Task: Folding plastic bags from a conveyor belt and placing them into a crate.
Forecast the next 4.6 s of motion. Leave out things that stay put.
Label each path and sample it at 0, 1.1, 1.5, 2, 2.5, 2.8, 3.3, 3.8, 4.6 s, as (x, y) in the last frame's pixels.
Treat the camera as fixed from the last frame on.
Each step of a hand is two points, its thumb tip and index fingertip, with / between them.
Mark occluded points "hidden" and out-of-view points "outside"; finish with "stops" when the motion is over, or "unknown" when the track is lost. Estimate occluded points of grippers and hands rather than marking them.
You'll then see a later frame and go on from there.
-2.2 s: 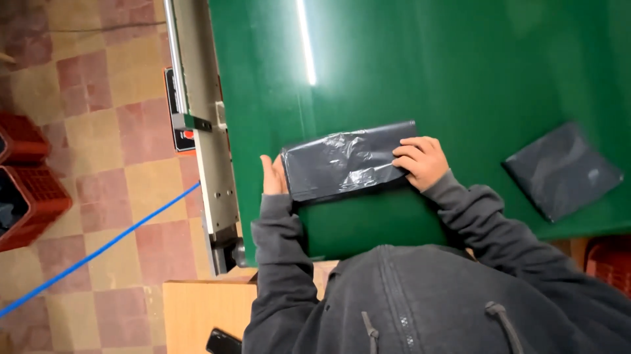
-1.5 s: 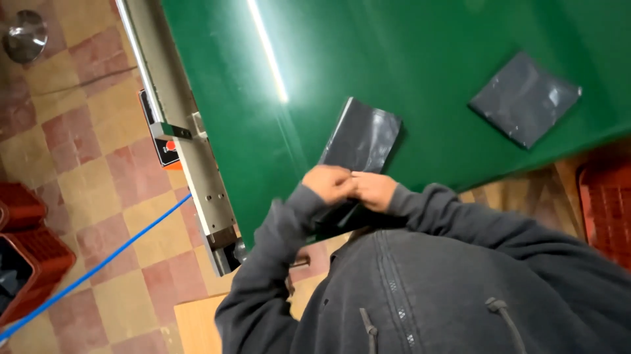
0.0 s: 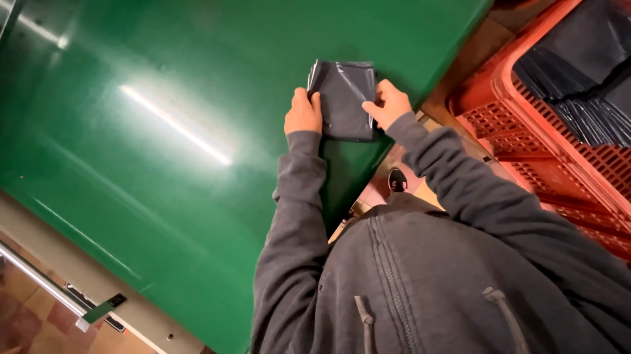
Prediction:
dark gray plastic bag: (343, 100) (587, 34) (572, 55) stops
dark gray plastic bag: (345, 104) (590, 34) hidden hidden hidden hidden hidden hidden hidden
dark gray plastic bag: hidden hidden outside outside (336, 103) (348, 128) (315, 132) (310, 129) (329, 139)
left hand: (317, 94)/(308, 100) (435, 128)/(434, 115) (405, 162)/(400, 154) (365, 181)/(338, 161) (370, 175)/(368, 174) (366, 193)/(366, 178) (262, 150)/(259, 155) (290, 140)/(282, 132) (330, 185)/(306, 176)
right hand: (368, 104)/(376, 98) (616, 41)/outside (614, 22)/outside (395, 151)/(390, 146) (416, 165)/(419, 164) (445, 130)/(437, 112) (327, 82)/(331, 66) (304, 82)/(298, 69) (376, 129)/(365, 125)

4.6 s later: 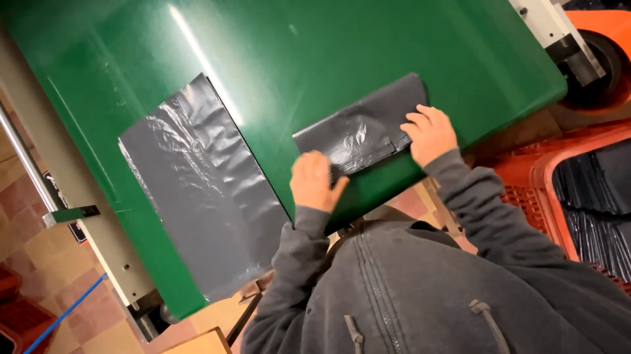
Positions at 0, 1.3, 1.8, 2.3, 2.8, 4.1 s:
dark gray plastic bag: (363, 128) (419, 131) (418, 101) stops
dark gray plastic bag: (202, 189) (202, 189) (202, 189) (217, 227) (188, 182) (170, 163)
left hand: (342, 175)/(322, 156) (371, 156)/(357, 144) (229, 300)/(229, 304) (218, 310)/(219, 307) (101, 209)/(113, 202) (124, 201)/(147, 185)
right hand: (411, 135)/(401, 126) (366, 168)/(365, 141) (370, 236)/(371, 230) (330, 253)/(332, 246) (214, 119)/(224, 128) (218, 175)/(206, 173)

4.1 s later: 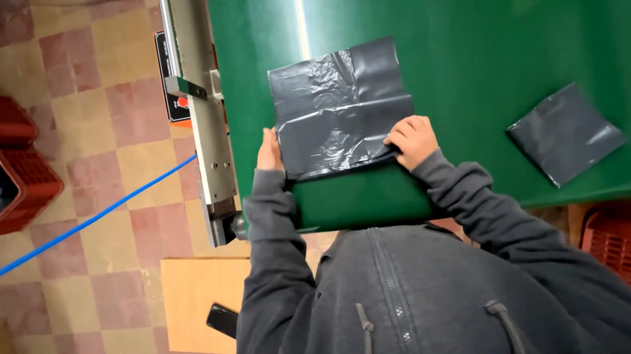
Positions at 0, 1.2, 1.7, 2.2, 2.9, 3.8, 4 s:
dark gray plastic bag: (566, 135) (566, 135) (566, 135) (566, 135) (484, 103) outside (592, 223)
dark gray plastic bag: (340, 110) (336, 152) (372, 159) (401, 150) (548, 117) outside outside
left hand: (262, 130)/(287, 121) (277, 153)/(271, 137) (351, 201)/(344, 194) (385, 143)/(367, 138) (530, 95)/(508, 91) outside outside
right hand: (394, 144)/(387, 138) (382, 150)/(382, 152) (356, 202)/(347, 190) (412, 158)/(411, 154) (576, 131)/(614, 118) outside outside

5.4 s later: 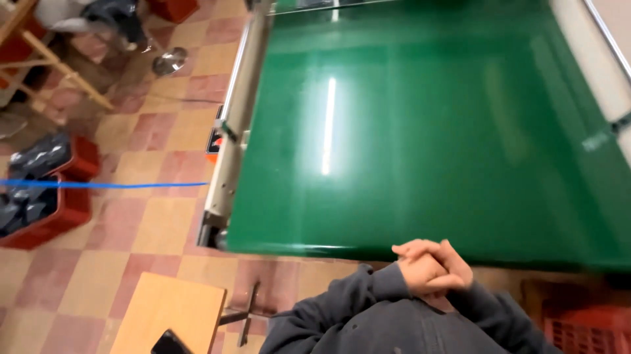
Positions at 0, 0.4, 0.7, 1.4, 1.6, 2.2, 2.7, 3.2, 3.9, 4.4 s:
dark gray plastic bag: hidden hidden (409, 32) (409, 32) (409, 32) (409, 32) (409, 32) (570, 163) (486, 161) (483, 149)
left hand: (417, 262)/(410, 261) (384, 246)/(387, 255) (339, 260)/(339, 231) (388, 288)/(393, 282) (408, 314)/(404, 266) (401, 271)/(400, 258) (430, 265)/(440, 237) (498, 235)/(503, 233) (420, 148)/(413, 153) (407, 157)/(397, 162)
right hand: (428, 285)/(409, 255) (378, 234)/(362, 247) (353, 239)/(337, 234) (368, 255)/(364, 265) (384, 248)/(385, 280) (497, 259)/(484, 266) (526, 243)/(520, 250) (531, 288)/(537, 264) (529, 180)/(543, 169) (506, 146)/(516, 121)

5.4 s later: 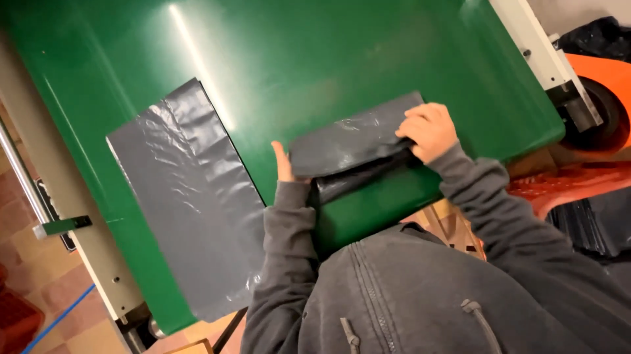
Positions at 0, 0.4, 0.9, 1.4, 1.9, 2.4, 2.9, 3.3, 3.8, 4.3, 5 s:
dark gray plastic bag: (357, 143) (379, 141) (380, 141) (400, 142) (417, 139) (401, 127) stops
dark gray plastic bag: (187, 197) (187, 197) (187, 197) (187, 197) (187, 197) (187, 197) (218, 246) (188, 195) (192, 175) (191, 171) (216, 167)
left hand: (274, 141)/(300, 137) (360, 148)/(338, 123) (362, 192)/(350, 180) (361, 142)/(357, 151) (380, 142)/(361, 140) (245, 299)/(246, 300) (209, 341)/(212, 340) (103, 251)/(118, 238) (139, 184)/(121, 177) (147, 171)/(161, 164) (128, 183)/(167, 174)
right hand: (406, 133)/(397, 131) (374, 165)/(372, 130) (382, 167)/(380, 128) (413, 166)/(411, 168) (436, 158)/(442, 154) (337, 246)/(338, 240) (320, 285)/(322, 276) (235, 144)/(225, 160) (188, 123)/(181, 104) (189, 124)/(184, 113) (209, 124)/(207, 105)

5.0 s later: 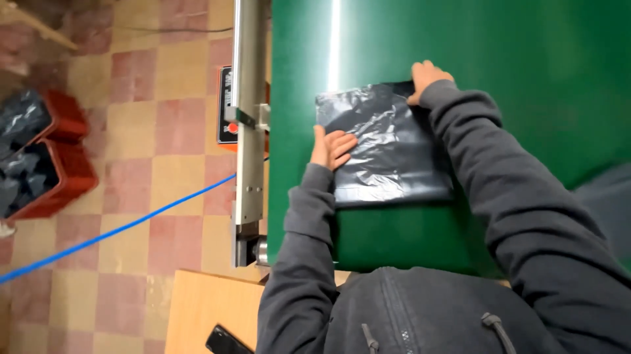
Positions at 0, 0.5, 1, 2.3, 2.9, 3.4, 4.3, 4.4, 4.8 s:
dark gray plastic bag: (606, 202) (606, 202) (606, 202) (606, 202) (572, 157) (558, 147) outside outside (608, 268)
dark gray plastic bag: (385, 146) (382, 151) (365, 156) (433, 174) (616, 164) (596, 153) outside outside outside
left hand: (313, 123)/(342, 130) (327, 121)/(355, 132) (294, 123)/(323, 122) (422, 162)/(404, 154) (610, 148)/(582, 141) (602, 143)/(584, 124) outside outside (630, 255)/outside
right hand: (409, 100)/(418, 80) (411, 116)/(418, 97) (416, 155)/(408, 146) (441, 188)/(440, 188) outside outside outside outside outside

